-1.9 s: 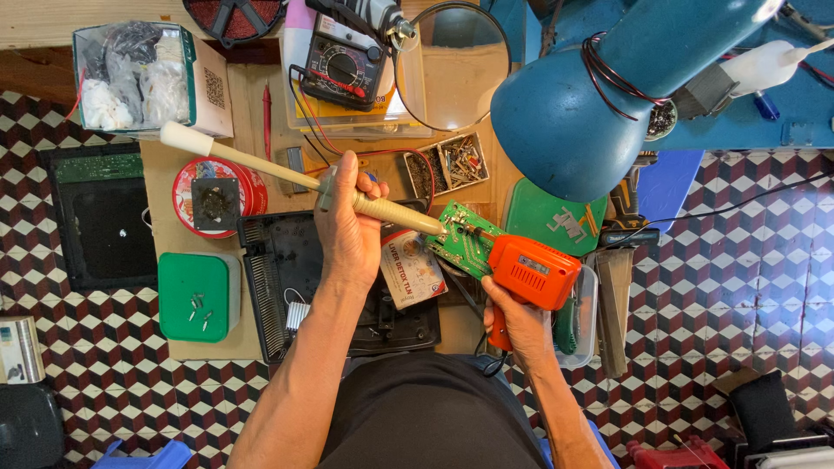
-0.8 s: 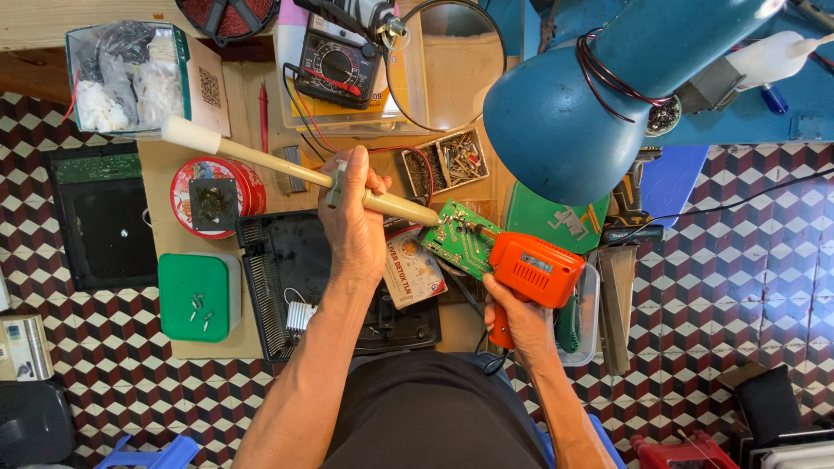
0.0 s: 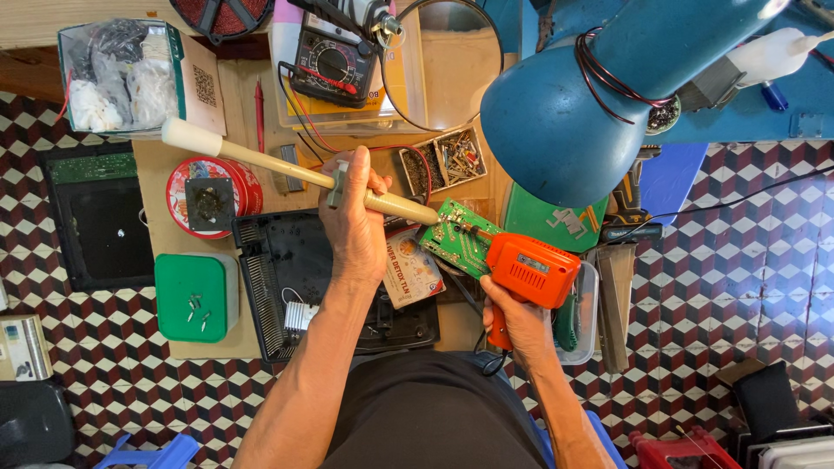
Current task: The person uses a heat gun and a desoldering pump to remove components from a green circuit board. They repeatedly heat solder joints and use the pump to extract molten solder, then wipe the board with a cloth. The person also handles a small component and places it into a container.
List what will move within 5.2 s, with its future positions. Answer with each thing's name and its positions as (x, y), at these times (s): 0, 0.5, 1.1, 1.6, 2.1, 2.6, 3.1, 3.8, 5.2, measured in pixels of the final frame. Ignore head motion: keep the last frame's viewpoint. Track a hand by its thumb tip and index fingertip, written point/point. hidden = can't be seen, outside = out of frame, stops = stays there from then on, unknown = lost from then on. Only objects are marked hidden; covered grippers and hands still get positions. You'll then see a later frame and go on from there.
beige desoldering pump: (326, 182) (334, 182) (336, 181) (334, 187) (332, 195) (298, 205) (231, 246) (244, 291) (262, 260)
orange soldering gun: (532, 271) (529, 270) (529, 271) (531, 272) (533, 272) (573, 307) (598, 342) (575, 309) (569, 302)
left hand: (361, 160)/(358, 162) (371, 160)/(368, 163) (375, 162)/(372, 165) (370, 163)/(367, 171) (370, 172)/(365, 174) (336, 179)/(335, 184) (239, 216)/(256, 228) (258, 269)/(250, 266) (246, 230)/(261, 233)
right hand: (486, 283)/(490, 282) (485, 282)/(487, 283) (484, 283)/(486, 284) (485, 283)/(487, 284) (485, 284)/(489, 289) (518, 307)/(514, 297) (543, 338)/(545, 324) (516, 311)/(519, 303) (569, 331)/(604, 321)

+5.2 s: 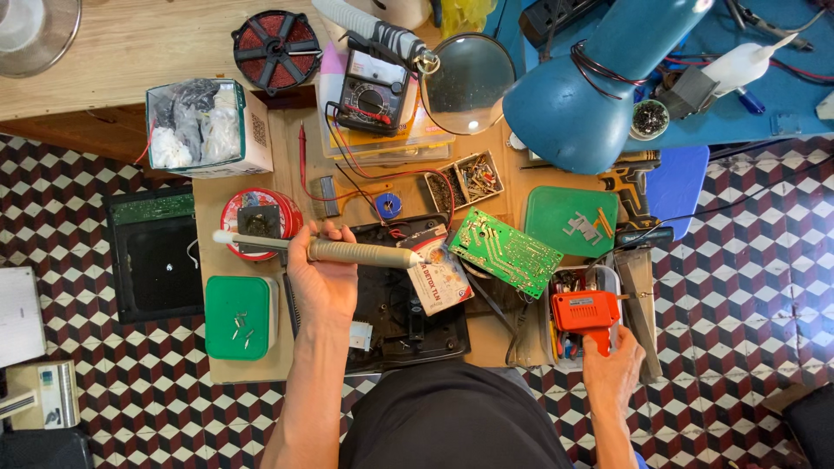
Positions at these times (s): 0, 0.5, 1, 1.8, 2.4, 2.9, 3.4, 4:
beige desoldering pump: (313, 249) (457, 311) (479, 350) (529, 347) (530, 336) (563, 334) (569, 345) (552, 349)
left hand: (303, 222)/(313, 227) (475, 325)/(509, 299) (488, 348)/(479, 345) (546, 366)/(583, 345) (538, 371)/(543, 362) (551, 369)/(560, 335) (488, 260)/(497, 236) (449, 246)/(467, 248)
right hand: (587, 338)/(621, 329) (543, 362)/(534, 341) (579, 373)/(561, 340) (594, 358)/(578, 355) (567, 380)/(570, 353) (594, 373)/(599, 349) (590, 378)/(599, 353) (575, 377)/(585, 352)

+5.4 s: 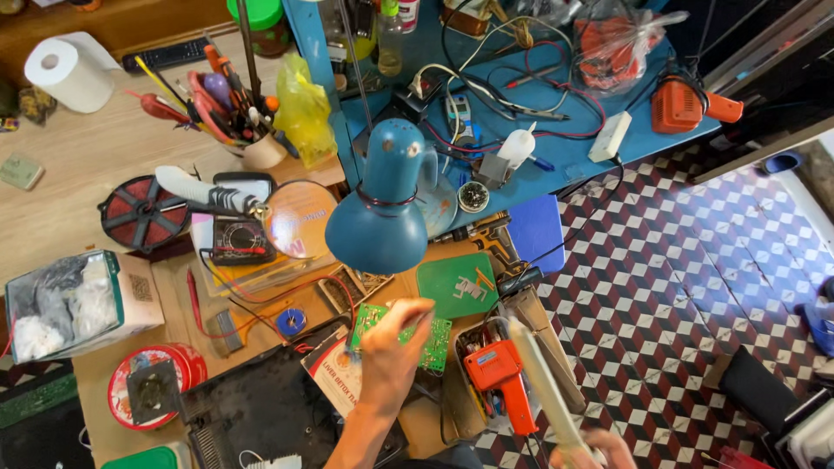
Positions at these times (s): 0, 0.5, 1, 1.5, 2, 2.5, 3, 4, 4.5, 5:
beige desoldering pump: (558, 417) (588, 401) (551, 382) (519, 392) (485, 410) (499, 424) (485, 428) (599, 397) (605, 370) (591, 375)
left hand: (429, 321)/(425, 307) (329, 343)/(333, 333) (314, 346)/(323, 334) (252, 405)/(249, 395) (286, 427)/(287, 420) (320, 416)/(315, 416) (312, 421)/(311, 422) (539, 168)/(532, 166) (530, 163)/(528, 158) (520, 201)/(523, 189)
right hand: (575, 450)/(579, 428) (606, 422)/(614, 415) (576, 406)/(575, 394) (541, 411)/(542, 393) (508, 424)/(509, 408) (515, 437)/(518, 421) (504, 446)/(503, 425) (621, 410)/(622, 407) (611, 372)/(617, 367) (615, 396)/(623, 390)

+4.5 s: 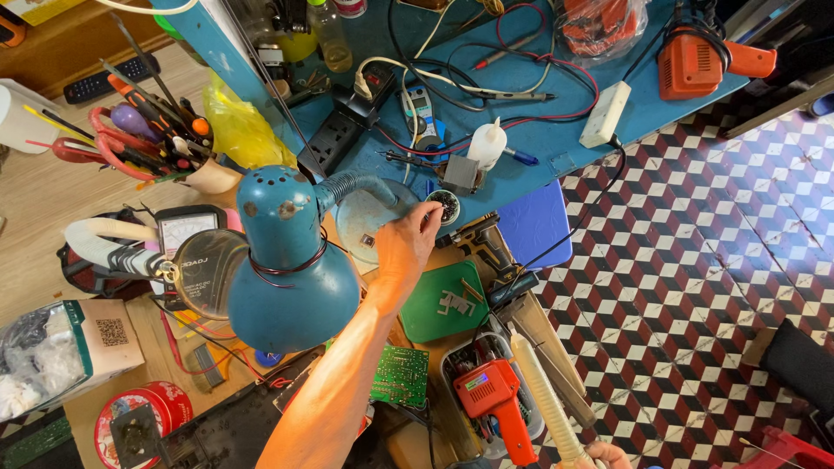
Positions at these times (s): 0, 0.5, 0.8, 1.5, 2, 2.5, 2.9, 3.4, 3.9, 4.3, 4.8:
beige desoldering pump: (555, 423) (549, 420) outside outside outside outside outside (214, 462) (284, 425) stops
orange soldering gun: (487, 390) (487, 390) (487, 390) (487, 390) (485, 401) (498, 400) (536, 458) (452, 425) (505, 404) (480, 391) (479, 389)
green circuit board: (391, 374) (391, 374) (391, 374) (391, 374) (391, 374) (391, 374) (391, 374) (391, 374) (391, 374) (380, 393) (376, 398)
left hand: (438, 209)/(435, 204) (418, 267)/(424, 250) outside outside outside outside outside (232, 440)/(246, 430) (303, 405)/(308, 410) stops
right hand: (561, 426)/(569, 418) (574, 444)/(584, 435) outside/(526, 463) outside (483, 459)/(511, 422) (497, 448)/(512, 416) outside/(473, 445) (384, 459)/(392, 439) (438, 419)/(448, 412) (412, 412)/(430, 381) (414, 413)/(430, 385)

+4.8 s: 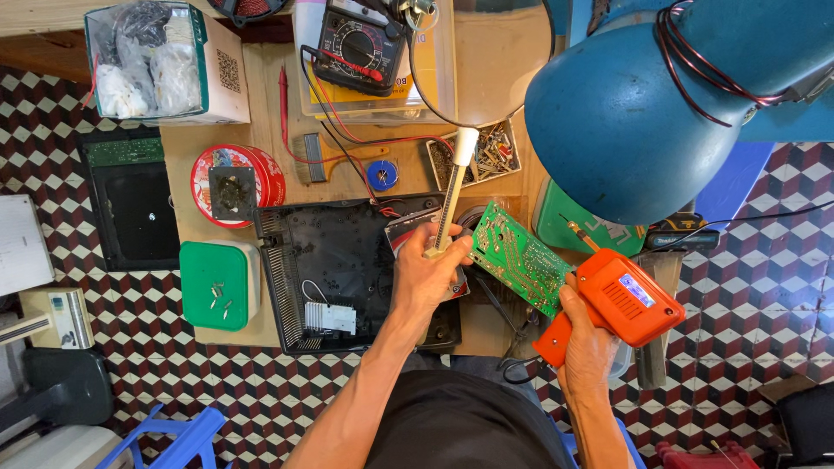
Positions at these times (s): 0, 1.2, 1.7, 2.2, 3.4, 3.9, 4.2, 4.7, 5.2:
beige desoldering pump: (439, 245) (392, 244) (318, 231) (329, 237) (347, 236) stops
orange soldering gun: (625, 298) (681, 341) (787, 232) (760, 211) (751, 203) (755, 201) (749, 197) (749, 199) (752, 204)
green circuit board: (521, 259) (515, 243) stops
left hand: (468, 241)/(460, 232) (417, 232)/(413, 229) (322, 193)/(332, 213) (341, 201)/(348, 213) (350, 192)/(360, 207) stops
right hand: (567, 293)/(587, 273) (629, 329)/(635, 325) (776, 234)/(761, 225) (748, 200)/(736, 198) (735, 188)/(725, 194) (740, 187)/(731, 194) (731, 185)/(727, 188) (734, 187)/(726, 193) (738, 190)/(727, 195)

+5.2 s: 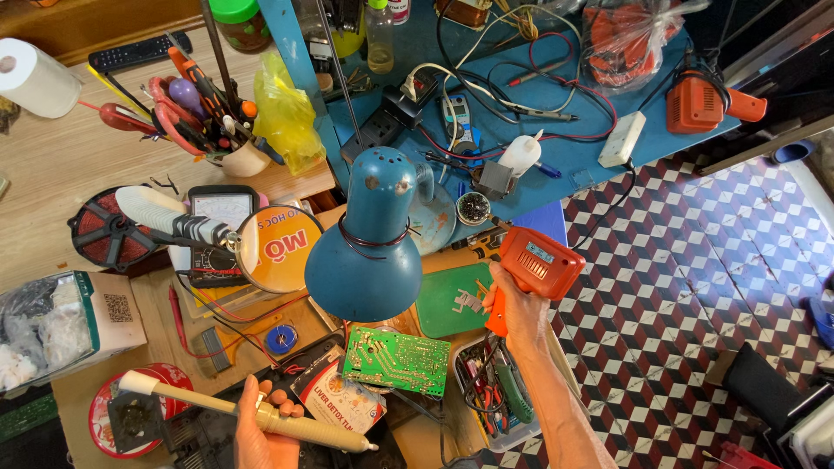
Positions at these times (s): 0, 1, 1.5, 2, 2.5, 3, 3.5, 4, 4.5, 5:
beige desoldering pump: (257, 416) (256, 417) (256, 418) (257, 418) (261, 416) (255, 418) (247, 421) (242, 421) (209, 392) (217, 355)
orange soldering gun: (540, 263) (538, 259) (538, 259) (544, 266) (540, 261) (536, 262) (537, 261) (539, 263) (472, 373) (455, 371)
left hand: (247, 380)/(265, 387) (247, 382)/(265, 388) (247, 381)/(265, 389) (246, 381)/(264, 389) (255, 381)/(266, 390) (265, 381)/(272, 385) (256, 386)/(262, 388) (257, 378)/(263, 377) (209, 366)/(223, 362) (233, 327)/(240, 326)
right hand: (494, 267)/(496, 272) (492, 263)/(496, 267) (491, 264)/(494, 269) (500, 269)/(501, 273) (496, 267)/(497, 274) (492, 269)/(495, 269) (493, 267)/(499, 264) (501, 264)/(508, 261) (432, 395)/(435, 379) (415, 391)/(419, 381)

